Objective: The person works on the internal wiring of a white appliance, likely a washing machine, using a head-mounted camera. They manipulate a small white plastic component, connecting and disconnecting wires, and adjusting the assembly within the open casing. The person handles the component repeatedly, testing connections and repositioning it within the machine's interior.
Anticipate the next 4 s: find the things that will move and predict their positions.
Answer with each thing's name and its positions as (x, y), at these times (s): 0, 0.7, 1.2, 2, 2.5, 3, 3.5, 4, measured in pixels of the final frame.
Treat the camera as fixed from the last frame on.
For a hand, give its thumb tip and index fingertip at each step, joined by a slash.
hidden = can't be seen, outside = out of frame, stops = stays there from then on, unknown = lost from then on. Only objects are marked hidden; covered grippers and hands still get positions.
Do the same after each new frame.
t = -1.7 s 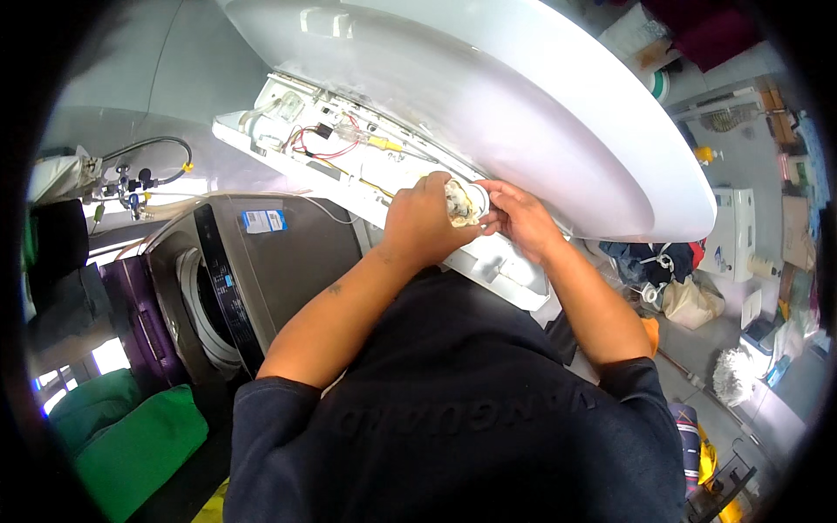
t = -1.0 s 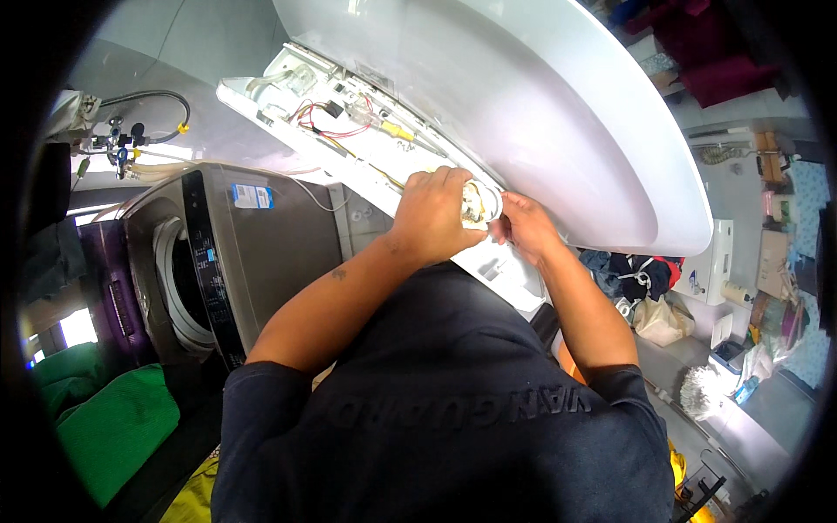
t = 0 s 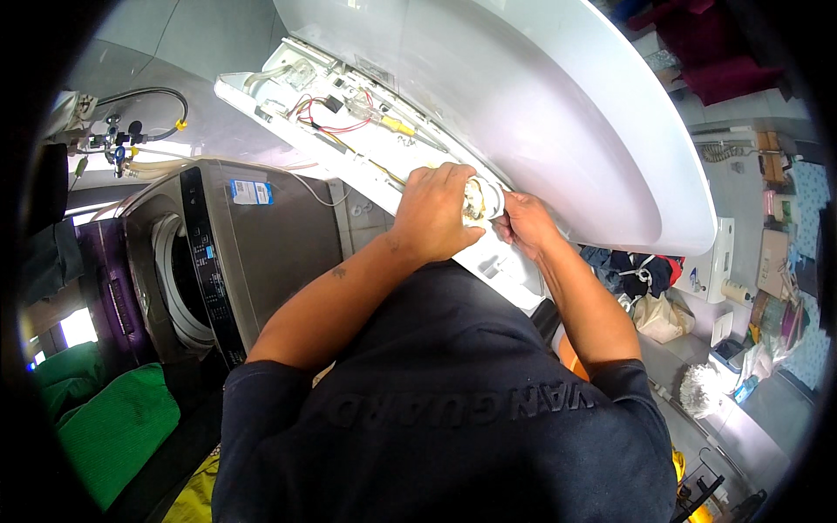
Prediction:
left hand: (477, 226)/(473, 169) (475, 227)/(473, 172) (475, 228)/(473, 173) (476, 227)/(469, 172) (475, 225)/(469, 170) (478, 224)/(466, 175) (479, 223)/(463, 174) (412, 136)/(407, 137)
right hand: (494, 186)/(490, 209) (491, 188)/(490, 208) (492, 188)/(496, 209) (491, 182)/(490, 208) (491, 183)/(493, 210) (500, 188)/(489, 190) (474, 210)/(484, 191) (486, 221)/(493, 198)

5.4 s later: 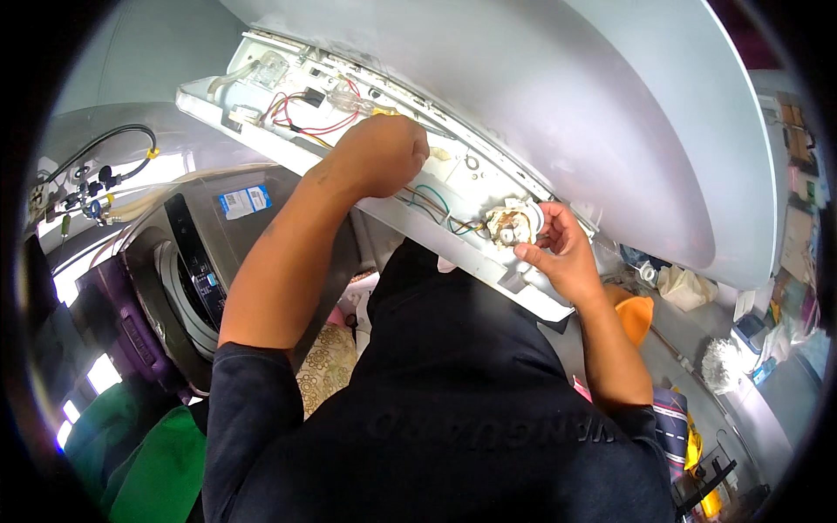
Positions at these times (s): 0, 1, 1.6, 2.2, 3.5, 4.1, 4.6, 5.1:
round white plastic timer switch with wires: (514, 224) (500, 234) (490, 241) (496, 223) (502, 199) stops
left hand: (415, 157)/(415, 156) (370, 141)/(377, 122) (398, 149)/(396, 139) (458, 220)/(488, 184) (481, 202)/(485, 186) (471, 211)/(487, 189) stops
right hand: (516, 247)/(532, 212) (506, 261)/(524, 222) (498, 272)/(516, 228) (503, 249)/(517, 216) (514, 206)/(510, 194) (508, 217)/(508, 192) stops

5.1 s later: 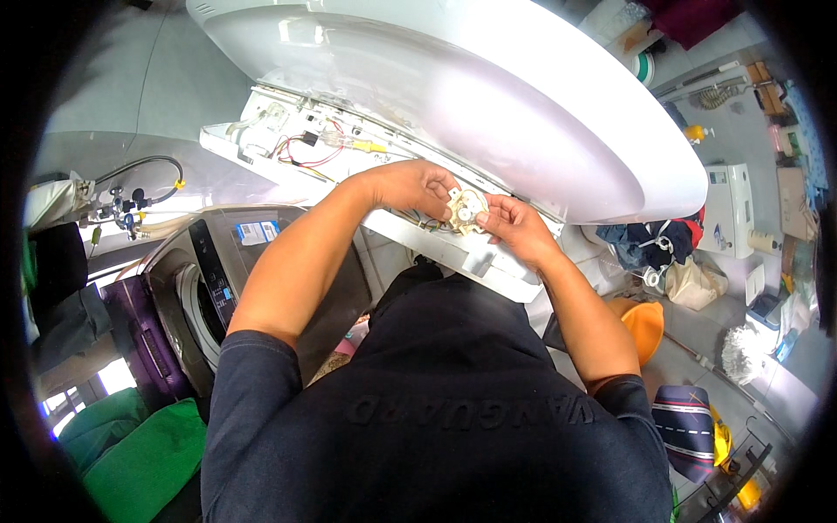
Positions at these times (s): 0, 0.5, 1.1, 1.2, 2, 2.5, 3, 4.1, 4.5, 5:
left hand: (443, 218)/(458, 201) (443, 213)/(452, 194) (439, 218)/(431, 215) (440, 219)/(431, 214) (441, 218)/(428, 213) (449, 216)/(436, 209) (452, 216)/(438, 210) (452, 215)/(441, 206) (451, 211)/(441, 201) (448, 209)/(448, 201)

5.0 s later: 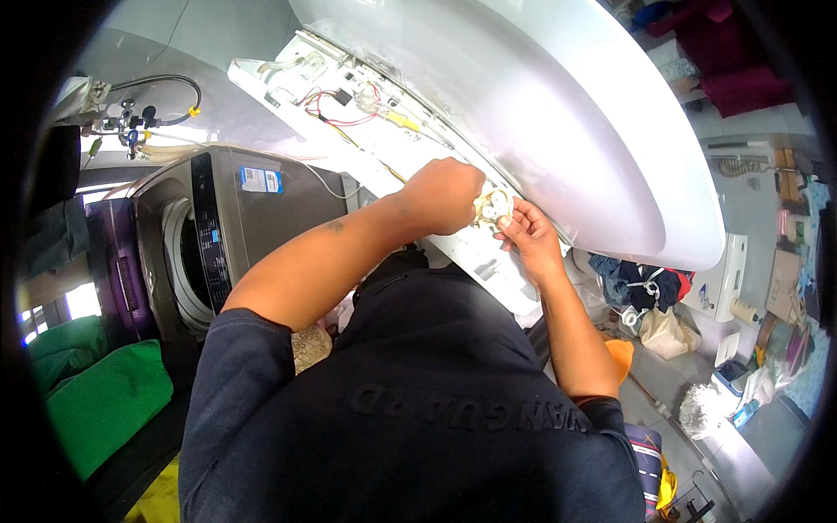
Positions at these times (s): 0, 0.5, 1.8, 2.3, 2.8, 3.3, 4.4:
round white plastic timer switch with wires: (493, 207) (492, 208) (485, 224) (458, 221) (394, 205) (377, 198) hidden
left hand: (467, 204)/(468, 195) (470, 205)/(470, 194) (465, 221)/(479, 205) (442, 217)/(459, 194) (397, 208)/(413, 179) (390, 207)/(401, 177) (388, 212)/(390, 177)
right hand: (502, 217)/(503, 202) (501, 217)/(502, 203) (499, 229)/(499, 205) (509, 231)/(509, 206) (517, 253)/(516, 243) (530, 271)/(529, 262) (500, 318)/(502, 306)

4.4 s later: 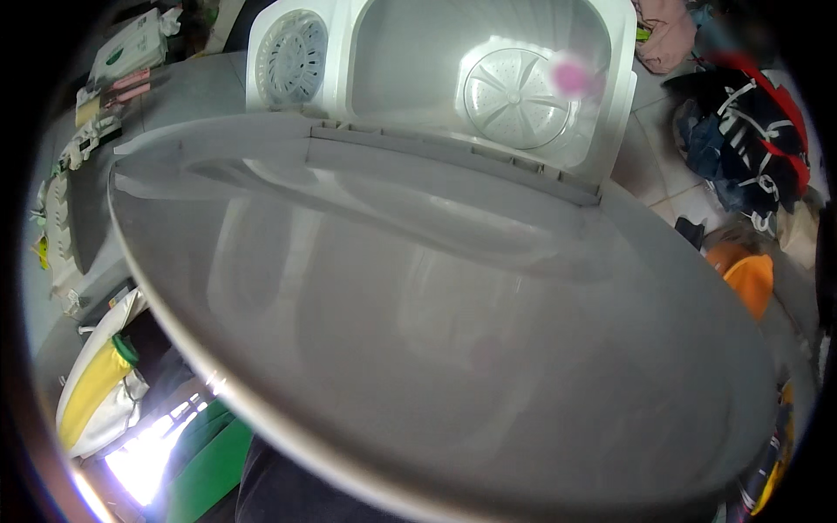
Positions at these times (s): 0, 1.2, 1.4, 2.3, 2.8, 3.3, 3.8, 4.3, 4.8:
round white plastic timer switch with wires: hidden (416, 228) (421, 225) (443, 216) (434, 223) (449, 191) stops
left hand: (360, 258)/(352, 222) (396, 255)/(395, 219) (399, 254)/(403, 218) (405, 252)/(414, 211) (388, 251)/(400, 206) (193, 251)/(197, 245) (251, 250)/(256, 249) (318, 285)/(323, 288) (341, 291)/(345, 297)
right hand: (515, 321)/(524, 301) (531, 282)/(540, 251) (517, 281)/(525, 231) (450, 256)/(459, 189) (438, 259)/(452, 192) (715, 331)/(708, 330) (612, 286)/(611, 297) (598, 265)/(596, 269) (604, 268)/(605, 269)

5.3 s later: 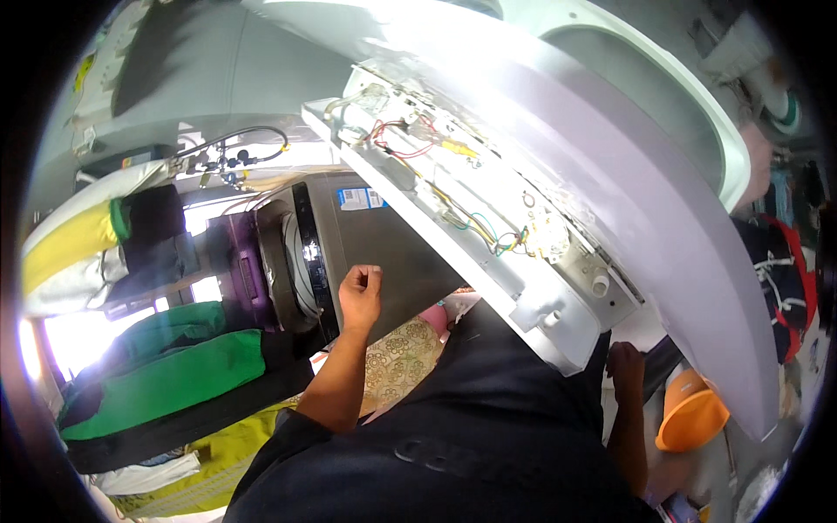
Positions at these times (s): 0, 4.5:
left hand: (375, 266)/(376, 275) (206, 191)/(204, 189)
right hand: (617, 345)/(610, 357) (589, 366)/(590, 368)

